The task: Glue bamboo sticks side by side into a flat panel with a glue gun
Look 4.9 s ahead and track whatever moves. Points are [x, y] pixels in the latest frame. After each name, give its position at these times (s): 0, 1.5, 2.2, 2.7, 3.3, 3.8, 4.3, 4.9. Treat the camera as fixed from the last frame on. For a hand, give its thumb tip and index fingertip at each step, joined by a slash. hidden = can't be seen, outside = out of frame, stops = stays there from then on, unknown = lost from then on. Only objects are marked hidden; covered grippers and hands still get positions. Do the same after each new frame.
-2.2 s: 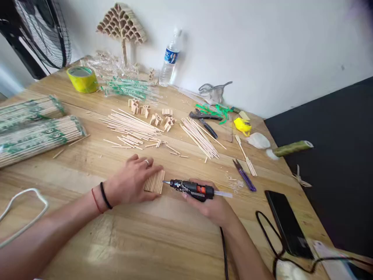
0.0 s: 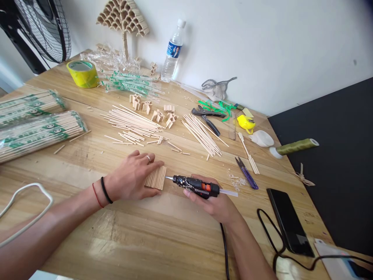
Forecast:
right hand: [184, 191]/[185, 193] [180, 197]/[184, 198] [184, 201]/[186, 196] [182, 194]/[185, 194] [183, 198]/[187, 195] [183, 187]/[192, 194] [183, 185]/[193, 193] [184, 184]/[194, 192]

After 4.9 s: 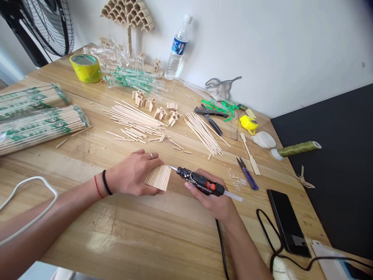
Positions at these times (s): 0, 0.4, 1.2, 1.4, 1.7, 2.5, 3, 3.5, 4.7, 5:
black hot glue gun: [201, 183] [200, 184] [202, 194] [202, 196] [201, 198] [203, 193] [201, 194] [199, 196] [199, 191] [199, 188]
right hand: [185, 182]/[195, 190] [185, 184]/[195, 192] [185, 199]/[189, 199] [185, 201]/[190, 204] [185, 202]/[193, 207] [186, 199]/[190, 194] [187, 199]/[186, 192] [184, 202]/[188, 204] [187, 197]/[187, 183] [185, 192]/[187, 191]

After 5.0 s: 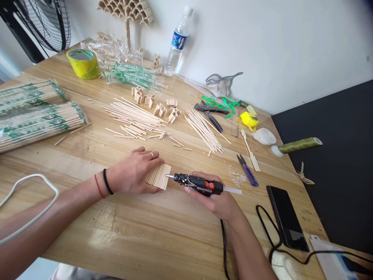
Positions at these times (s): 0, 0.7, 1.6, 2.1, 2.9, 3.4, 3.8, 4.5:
black hot glue gun: [199, 184] [202, 184] [200, 186] [202, 187] [203, 185] [203, 185] [201, 181] [217, 170]
left hand: [160, 190]/[162, 167] [163, 189]/[163, 167] [162, 191]/[165, 168] [165, 191]/[164, 166] [166, 188]/[163, 165] [164, 187]/[162, 164] [164, 187]/[163, 165] [156, 182]/[167, 158]
right hand: [185, 189]/[187, 188] [184, 184]/[193, 192] [183, 189]/[188, 187] [184, 193]/[188, 192] [186, 192]/[184, 189] [185, 193]/[187, 193] [183, 183]/[182, 182] [193, 170]/[192, 178]

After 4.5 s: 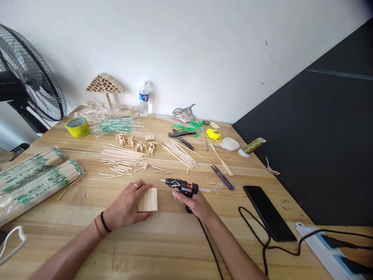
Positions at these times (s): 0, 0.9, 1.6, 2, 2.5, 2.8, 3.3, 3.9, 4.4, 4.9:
black hot glue gun: [183, 188] [176, 189] [173, 198] stops
flat bamboo stick panel: [145, 200] [137, 210] [126, 220] [128, 218] [127, 212] [115, 185] [119, 186] [124, 191] [116, 185] [120, 181]
left hand: [148, 211]/[154, 186] [139, 221]/[144, 202] [118, 212]/[125, 195] [122, 212]/[130, 191] [123, 220]/[132, 201] [112, 196]/[119, 177] [117, 191]/[122, 177] [122, 197]/[127, 183] [114, 193]/[120, 176] [119, 188]/[125, 171]
right hand: [173, 192]/[177, 199] [167, 190]/[173, 197] [180, 203]/[177, 194] [138, 239]/[135, 207] [138, 225]/[136, 199] [144, 192]/[146, 171] [138, 232]/[134, 209] [119, 262]/[125, 224] outside unknown

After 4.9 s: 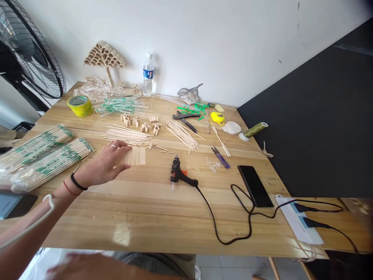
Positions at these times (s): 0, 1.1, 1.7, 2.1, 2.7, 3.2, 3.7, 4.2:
black hot glue gun: [178, 173] [178, 173] [178, 173] [178, 173] [178, 173] [178, 173] [179, 174] [185, 168]
flat bamboo stick panel: [132, 157] [141, 179] [138, 177] [125, 181] stops
left hand: [130, 164]/[134, 150] [141, 185]/[146, 166] [142, 185]/[146, 166] [133, 176]/[138, 160] [193, 233]/[203, 198] [126, 153]/[127, 154] [118, 156]/[119, 158] [145, 181]/[145, 180]

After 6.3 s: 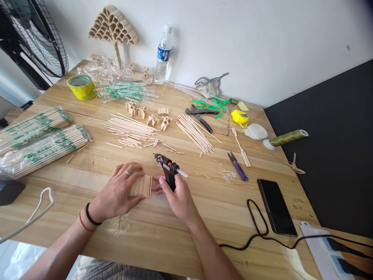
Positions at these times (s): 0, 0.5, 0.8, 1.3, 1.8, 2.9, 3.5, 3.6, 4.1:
flat bamboo stick panel: [139, 186] [139, 186] [139, 187] [138, 187] [124, 175] [139, 186] [134, 183] [124, 171] [104, 169]
left hand: [145, 194]/[147, 177] [145, 193]/[149, 177] [146, 194]/[149, 178] [146, 195]/[150, 177] [134, 180]/[133, 160] [145, 193]/[151, 178] [143, 188]/[145, 171] [134, 177]/[134, 158] [89, 151]/[112, 148]
right hand: [158, 177]/[158, 174] [158, 177]/[157, 173] [158, 178]/[157, 174] [158, 178]/[158, 174] [165, 174]/[164, 172] [157, 180]/[154, 180] [160, 177]/[158, 176] stops

